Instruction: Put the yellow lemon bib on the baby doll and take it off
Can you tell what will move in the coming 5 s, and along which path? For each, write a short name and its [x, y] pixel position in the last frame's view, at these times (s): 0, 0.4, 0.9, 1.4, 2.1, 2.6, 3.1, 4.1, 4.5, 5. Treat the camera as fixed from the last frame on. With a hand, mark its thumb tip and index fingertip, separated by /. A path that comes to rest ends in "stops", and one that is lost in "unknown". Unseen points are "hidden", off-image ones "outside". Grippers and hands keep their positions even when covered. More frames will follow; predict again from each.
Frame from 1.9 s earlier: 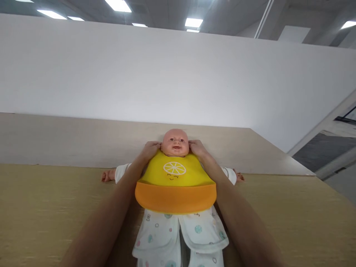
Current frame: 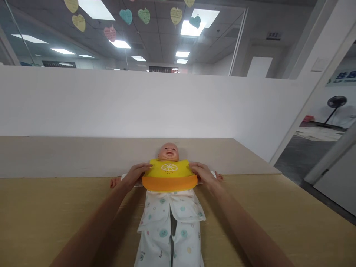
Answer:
left hand: [152, 169]/[153, 167] [149, 166]/[150, 166] [135, 215]/[141, 203] [140, 221]/[142, 217] [138, 220]/[141, 212] [135, 219]/[139, 211] [139, 220]/[141, 213] outside outside outside
right hand: [190, 168]/[188, 166] [188, 170]/[187, 167] [203, 217]/[197, 202] [196, 214]/[193, 199] [195, 217]/[195, 202] [193, 215]/[197, 200] [193, 215]/[196, 202] [192, 227]/[197, 209] stops

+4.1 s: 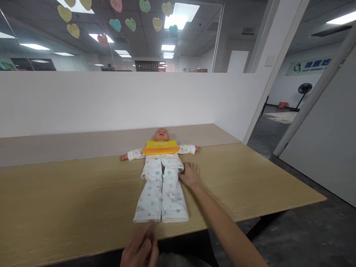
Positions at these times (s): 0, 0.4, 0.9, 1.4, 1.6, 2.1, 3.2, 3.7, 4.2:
left hand: [151, 247]/[154, 251] [163, 239]/[165, 239] [163, 241]/[169, 224] [166, 240]/[174, 218] [166, 242]/[176, 219] [166, 225]/[169, 216] [150, 220]/[158, 212] [150, 216]/[152, 209] [144, 203]/[146, 198]

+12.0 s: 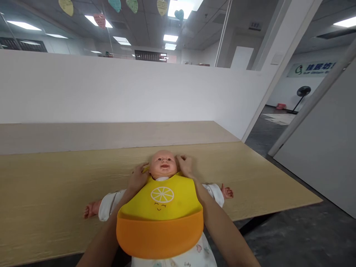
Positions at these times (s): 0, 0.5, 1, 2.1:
yellow lemon bib with orange pocket: [161, 212] [161, 212] [162, 211] [205, 141]
left hand: [148, 171]/[149, 164] [153, 166]/[150, 155] [130, 181]/[130, 171] [131, 221]/[136, 216]

